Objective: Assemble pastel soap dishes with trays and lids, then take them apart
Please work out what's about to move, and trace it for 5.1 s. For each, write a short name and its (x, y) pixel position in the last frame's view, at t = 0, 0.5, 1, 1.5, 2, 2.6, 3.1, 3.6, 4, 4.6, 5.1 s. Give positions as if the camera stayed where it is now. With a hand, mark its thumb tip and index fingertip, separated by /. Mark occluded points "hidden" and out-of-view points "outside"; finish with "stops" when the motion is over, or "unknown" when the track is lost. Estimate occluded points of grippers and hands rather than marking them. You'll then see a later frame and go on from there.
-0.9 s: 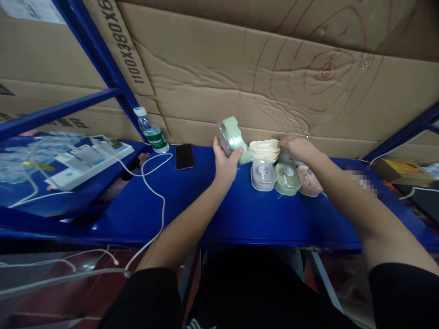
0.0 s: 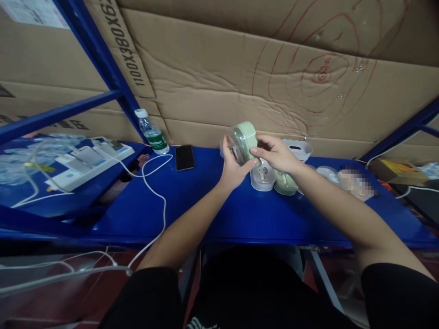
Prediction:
green soap dish base: (248, 141) (270, 119) (296, 141) (293, 142) (298, 143) stops
clear soap dish lid: (237, 146) (208, 139) (220, 145) (223, 145) (226, 148) (227, 147) (229, 148) (230, 145) (237, 147) stops
lavender-grey soap dish base: (263, 179) (263, 179) (263, 179) (263, 179) (263, 179) (263, 179) (263, 179) (263, 179) (257, 186) (250, 190) (250, 190)
clear soap dish lid: (263, 172) (263, 172) (263, 172) (263, 172) (263, 172) (263, 172) (263, 172) (263, 172) (256, 177) (250, 184) (251, 182)
left hand: (258, 159)/(226, 131) (231, 139)/(192, 130) (244, 147)/(201, 129) (247, 150)/(206, 130) (242, 146)/(209, 133) (237, 159)/(219, 138) (238, 160)/(222, 140) (244, 158)/(241, 146) (255, 171)/(255, 165) (254, 172)/(255, 167) (256, 176)/(256, 168)
right hand: (249, 150)/(244, 145) (270, 130)/(271, 130) (304, 147)/(299, 147) (297, 148)/(295, 144) (240, 159)/(234, 149) (240, 147)/(237, 146) (239, 151)/(238, 145) (264, 160)/(264, 153) (254, 184)/(255, 173) (250, 200)/(247, 174) (252, 196)/(247, 173)

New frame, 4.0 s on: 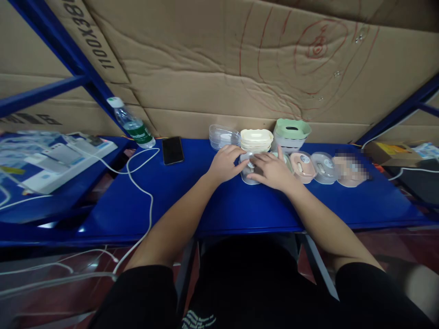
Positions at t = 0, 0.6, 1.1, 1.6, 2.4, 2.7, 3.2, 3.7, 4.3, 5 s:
lavender-grey soap dish base: (250, 176) (243, 181) (243, 181) (243, 178) (243, 178) (241, 175) (241, 176) (246, 161) (248, 155) (287, 136)
clear soap dish lid: (250, 167) (244, 174) (244, 173) (250, 151) (228, 119) (224, 131) stops
left hand: (247, 161)/(247, 155) (247, 162)/(248, 156) (249, 166)/(249, 157) (244, 157)/(241, 141) (227, 135)/(217, 132) (221, 135)/(214, 126) (223, 137)/(213, 120) (234, 146)/(232, 138) (249, 165)/(240, 134) (249, 165)/(238, 132)
right hand: (248, 174)/(248, 163) (244, 191)/(240, 165) (245, 187)/(239, 164) (269, 156)/(262, 150) (261, 157)/(264, 138) (240, 191)/(236, 171) (243, 195)/(237, 173) (248, 173)/(244, 163) (257, 166)/(247, 158) unknown

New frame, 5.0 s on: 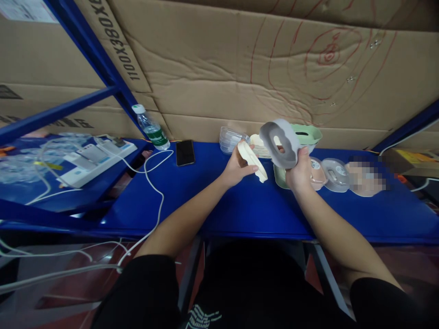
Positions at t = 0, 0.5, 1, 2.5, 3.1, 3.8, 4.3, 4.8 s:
lavender-grey soap dish base: (298, 141) (331, 127) (357, 121) (323, 128) (331, 130) (325, 130) stops
cream soap dish tray: (252, 160) (275, 126) hidden (277, 137) stops
green soap dish base: (281, 177) (281, 177) (281, 177) (281, 177) (281, 177) (285, 175) (269, 183) (269, 184)
clear soap dish lid: (280, 171) (280, 171) (280, 171) (280, 171) (280, 171) (285, 167) (267, 175) (268, 172)
left hand: (257, 169)/(247, 137) (269, 143)/(275, 115) unknown

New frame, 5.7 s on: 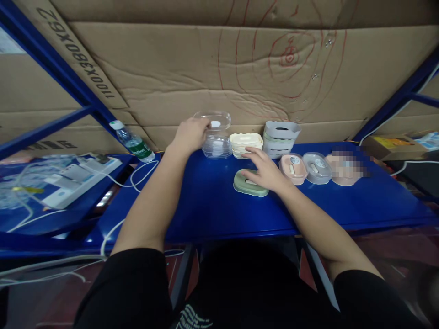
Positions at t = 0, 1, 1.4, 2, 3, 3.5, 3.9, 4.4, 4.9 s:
green soap dish base: (250, 184) (249, 183) (249, 182) (247, 164) (276, 146) (276, 145) (290, 137) (287, 120) (290, 122)
clear soap dish lid: (213, 122) (217, 143) (220, 142) (215, 138) stops
left hand: (205, 130)/(211, 128) (212, 142)/(218, 140) (222, 143)/(223, 135) (253, 183)/(250, 155) (241, 146)/(247, 137) (249, 139)/(248, 126) (272, 150)/(272, 145) (273, 125)/(276, 123) (277, 128)/(286, 116)
right hand: (241, 171)/(240, 156) (240, 193)/(236, 171) (244, 190)/(237, 170) (244, 162)/(245, 142) (283, 144)/(299, 123) (275, 149)/(294, 124) (289, 142)/(320, 126) (264, 151)/(302, 132) (258, 161)/(292, 131)

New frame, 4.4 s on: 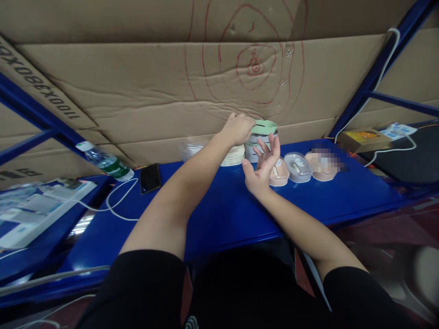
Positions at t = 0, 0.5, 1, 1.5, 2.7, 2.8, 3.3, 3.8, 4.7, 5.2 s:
green soap dish base: (263, 127) (268, 128) (263, 130) (255, 133) stops
pink soap dish base: (279, 175) (279, 175) (279, 175) (262, 183) (233, 189) (233, 189) (233, 189) (232, 189) (223, 168) (275, 130)
clear soap dish lid: (279, 166) (279, 166) (279, 166) (260, 175) (222, 168) (206, 153) (195, 150) stops
cream soap dish tray: hidden hidden hidden hidden hidden hidden hidden hidden (221, 178) (220, 114)
left hand: (250, 133)/(254, 130) (255, 135)/(263, 123) (255, 142)/(258, 127) (247, 178)/(245, 158) (212, 169)/(213, 163) (190, 154)/(188, 145) (177, 139)/(175, 137) (186, 146)/(180, 142) (219, 181)/(206, 153) (230, 133)/(220, 97)
right hand: (242, 160)/(274, 138) (236, 170)/(263, 139) (270, 144)/(271, 143) (252, 181)/(251, 177) (231, 165)/(234, 158) (236, 157)/(238, 152) (230, 176)/(228, 163) (237, 204)/(226, 179) (227, 174)/(227, 165) (275, 138)/(270, 121)

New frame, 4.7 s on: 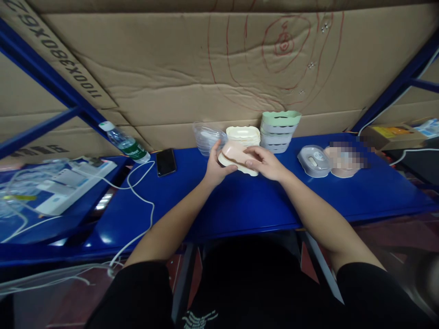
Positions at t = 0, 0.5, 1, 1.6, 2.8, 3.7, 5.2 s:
pink soap dish base: (240, 154) (301, 117) (307, 114) (283, 117) (292, 109) (283, 110) (283, 110)
cream soap dish tray: (237, 165) (242, 96) (246, 130) (251, 130) (245, 128) stops
grey soap dish base: (314, 164) (314, 164) (314, 164) (314, 164) (314, 164) (245, 173) (247, 174)
clear soap dish lid: (315, 156) (315, 156) (315, 156) (315, 156) (315, 156) (243, 166) (231, 153)
left hand: (234, 168)/(221, 139) (249, 119)/(243, 77) (245, 140)/(252, 128) (265, 114)/(263, 117) (285, 118)/(295, 102) (257, 183)/(250, 150) (241, 166)/(218, 132)
right hand: (244, 162)/(242, 153) (301, 125)/(294, 107) (289, 124)/(291, 107) (279, 132)/(281, 118) (271, 152)/(275, 151) (247, 181)/(236, 164) (243, 170)/(238, 151)

